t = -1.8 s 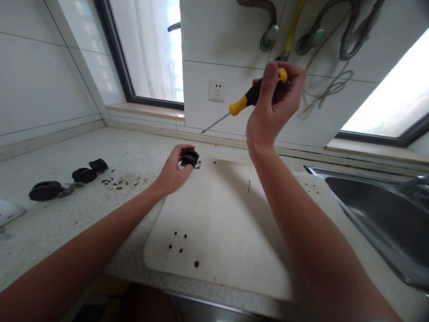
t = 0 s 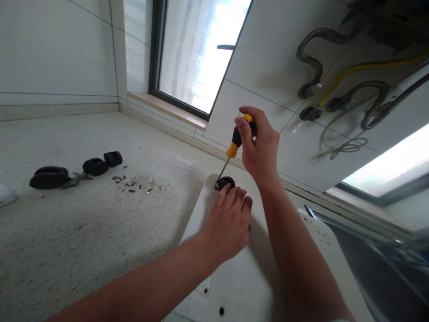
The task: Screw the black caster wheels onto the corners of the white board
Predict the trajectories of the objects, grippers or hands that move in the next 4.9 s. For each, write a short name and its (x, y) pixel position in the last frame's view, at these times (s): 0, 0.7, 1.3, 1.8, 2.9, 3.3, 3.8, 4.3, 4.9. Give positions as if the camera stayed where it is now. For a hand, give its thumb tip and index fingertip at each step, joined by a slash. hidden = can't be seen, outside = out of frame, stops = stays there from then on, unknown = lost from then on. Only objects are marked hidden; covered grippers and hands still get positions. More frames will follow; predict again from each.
yellow and black screwdriver: (234, 147) (231, 151) (227, 157) (229, 159) (229, 159) (230, 161) (232, 163) stops
right hand: (238, 119)/(237, 112) (231, 123)/(231, 119) (227, 133)/(221, 120) (232, 142)/(227, 121) (233, 145)/(233, 129) (235, 147)/(229, 127) (237, 153)/(232, 131) (236, 148)/(236, 136) (234, 154)/(229, 136)

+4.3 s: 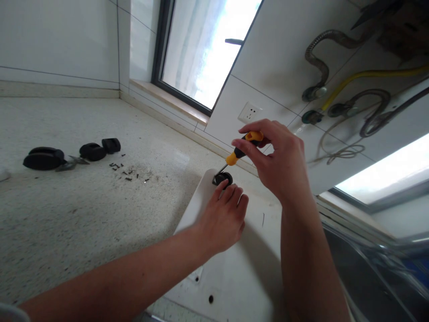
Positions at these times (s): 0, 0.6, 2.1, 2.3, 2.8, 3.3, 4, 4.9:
yellow and black screwdriver: (234, 157) (234, 158) (285, 203) (287, 204) (288, 202) (284, 201) stops
black caster wheel: (111, 145) (111, 145) hidden (145, 161) (232, 277) (209, 287) (202, 274) (198, 273)
left hand: (239, 213)/(245, 200) (239, 213)/(244, 201) (142, 151)/(122, 156) (150, 156)/(144, 151) (197, 255)/(205, 225) (194, 282)/(197, 244) (196, 281)/(197, 254) (200, 283)/(201, 260)
right hand: (237, 142)/(239, 131) (235, 148)/(232, 129) (314, 208)/(295, 210) (317, 210)/(297, 211) (318, 209)/(297, 210) (313, 206)/(296, 208) (310, 204)/(295, 206) (308, 203)/(295, 206)

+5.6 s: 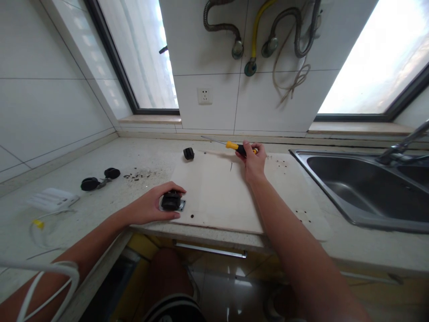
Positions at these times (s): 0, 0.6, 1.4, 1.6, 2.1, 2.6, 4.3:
yellow and black screwdriver: (233, 146) (232, 146) (229, 147) (223, 150) (219, 153) (217, 154) (173, 160)
small dark screw: hidden hidden (158, 159) (170, 152) (179, 155) (180, 158) hidden
left hand: (179, 214)/(183, 194) (147, 164)/(149, 163) (158, 161)/(160, 161) (171, 151)/(171, 151) (180, 155)/(177, 152) (182, 158)/(179, 156) (175, 209)/(184, 198)
right hand: (245, 137)/(251, 146) (246, 138)/(251, 147) (239, 139)/(247, 148) (233, 141)/(242, 149) (229, 143)/(238, 149) (227, 146)/(236, 147) (158, 158)/(160, 158)

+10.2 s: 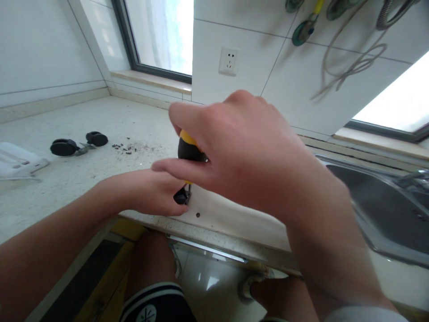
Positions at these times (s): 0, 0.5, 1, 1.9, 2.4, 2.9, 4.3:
yellow and black screwdriver: (186, 156) (190, 152) (195, 152) (196, 148) (224, 120) (217, 125) (289, 68)

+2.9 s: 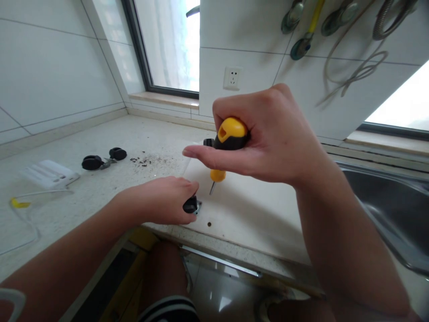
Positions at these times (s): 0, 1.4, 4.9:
yellow and black screwdriver: (226, 145) (282, 102) hidden
left hand: (192, 217)/(188, 205) (203, 164)/(199, 156) unknown
right hand: (184, 151)/(238, 142) (265, 39)/(317, 88) unknown

